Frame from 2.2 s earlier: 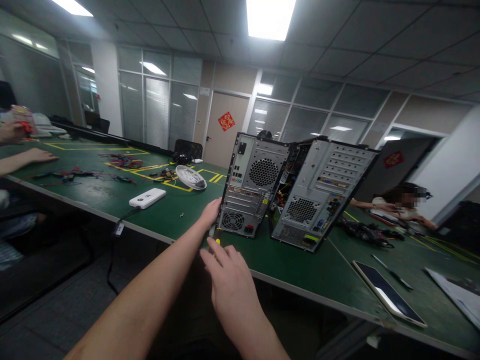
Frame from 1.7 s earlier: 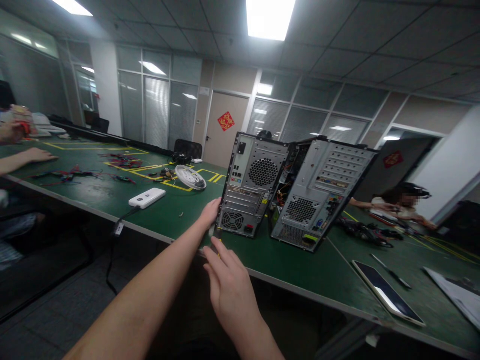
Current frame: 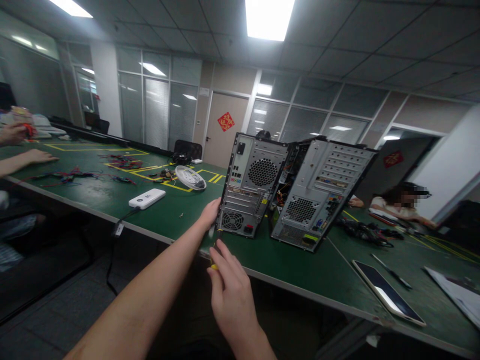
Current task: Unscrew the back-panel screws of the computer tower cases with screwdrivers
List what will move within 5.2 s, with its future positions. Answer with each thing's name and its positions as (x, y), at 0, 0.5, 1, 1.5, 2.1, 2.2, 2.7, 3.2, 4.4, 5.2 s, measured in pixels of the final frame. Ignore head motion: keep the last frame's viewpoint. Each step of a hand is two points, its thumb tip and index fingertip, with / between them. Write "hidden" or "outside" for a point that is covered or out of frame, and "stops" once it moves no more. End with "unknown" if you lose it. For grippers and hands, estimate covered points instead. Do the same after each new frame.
right hand: (216, 269)/(208, 249) (214, 268)/(209, 249) (214, 266)/(211, 248) (218, 266)/(211, 247) (215, 265)/(211, 248) (214, 264)/(209, 248) (218, 250)/(215, 239) (216, 247)/(215, 238) (221, 249)/(218, 238) (220, 249)/(216, 238)

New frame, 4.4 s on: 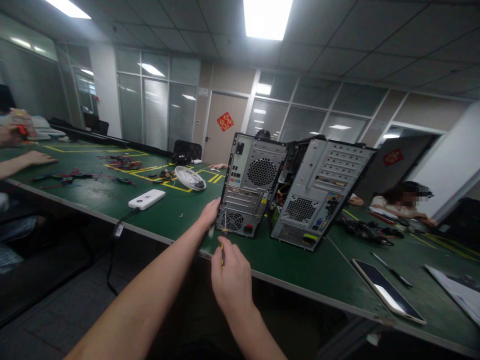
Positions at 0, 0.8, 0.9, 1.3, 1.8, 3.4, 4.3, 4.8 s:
yellow and black screwdriver: (223, 253) (222, 253) (221, 253) (221, 248) (219, 244) (224, 245) (217, 244) (220, 243)
right hand: (221, 250)/(218, 238) (220, 249)/(216, 238) (219, 249)/(215, 238) (218, 245)/(214, 238) (217, 243)/(213, 238) (219, 242)/(216, 236) (213, 243)/(211, 237) (215, 242)/(213, 235)

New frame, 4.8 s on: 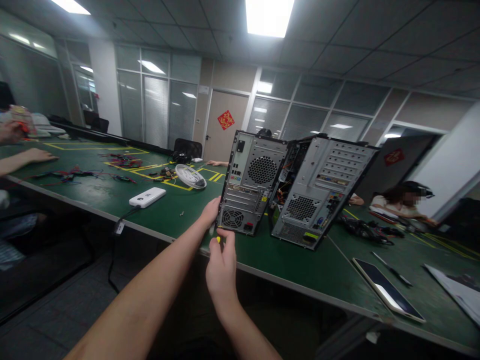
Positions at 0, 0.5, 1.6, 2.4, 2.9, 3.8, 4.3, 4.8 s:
yellow and black screwdriver: (221, 241) (225, 242) (267, 266) (269, 296) (265, 290) (265, 287) (266, 285) (266, 272)
left hand: (221, 196)/(227, 201) (220, 196)/(227, 201) (183, 209)/(182, 210) (230, 229)/(230, 229) (233, 231)/(231, 232) (235, 232)/(235, 235) (243, 229)/(245, 231) unknown
right hand: (216, 239)/(214, 233) (221, 242)/(220, 236) (265, 267)/(268, 256) (268, 311)/(262, 284) (272, 311)/(262, 284) (273, 310)/(260, 284) (267, 301)/(262, 276) (262, 277)/(262, 256)

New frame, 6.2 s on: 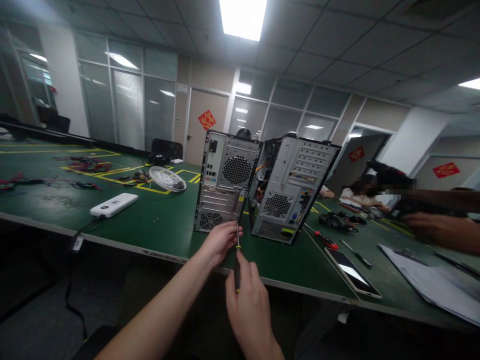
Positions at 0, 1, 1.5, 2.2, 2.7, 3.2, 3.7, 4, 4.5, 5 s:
small metal screw: (238, 223) (234, 223) (231, 227) (227, 223) (227, 224) (234, 223) (236, 220) stops
left hand: (240, 227)/(239, 223) (236, 224)/(235, 221) (231, 223)/(231, 222) (227, 222)/(227, 219) (226, 221)/(225, 217) (232, 223)/(233, 221) (235, 223)/(237, 220) stops
right hand: (234, 270)/(234, 252) (233, 271)/(234, 253) (235, 278)/(234, 258) (236, 281)/(233, 261) (240, 282)/(234, 261) (237, 277)/(235, 259) (236, 271)/(236, 254) (234, 270)/(236, 253) stops

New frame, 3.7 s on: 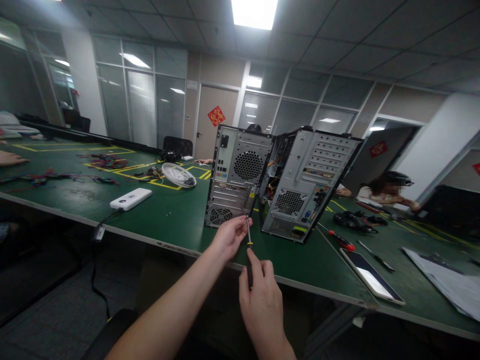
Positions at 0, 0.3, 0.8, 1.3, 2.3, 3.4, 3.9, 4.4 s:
yellow and black screwdriver: (250, 261) (250, 260) (251, 259) (250, 257) (251, 255) (250, 249) (249, 252) hidden
left hand: (245, 220)/(247, 217) (246, 219)/(247, 216) (246, 219)/(248, 215) (246, 219)/(248, 215) (251, 231)/(256, 227) (248, 266)/(249, 268) unknown
right hand: (246, 267)/(247, 250) (245, 266)/(247, 249) (246, 264)/(247, 247) (246, 263)/(248, 246) (247, 259)/(245, 247) (246, 269)/(238, 255) (243, 268)/(238, 255) unknown

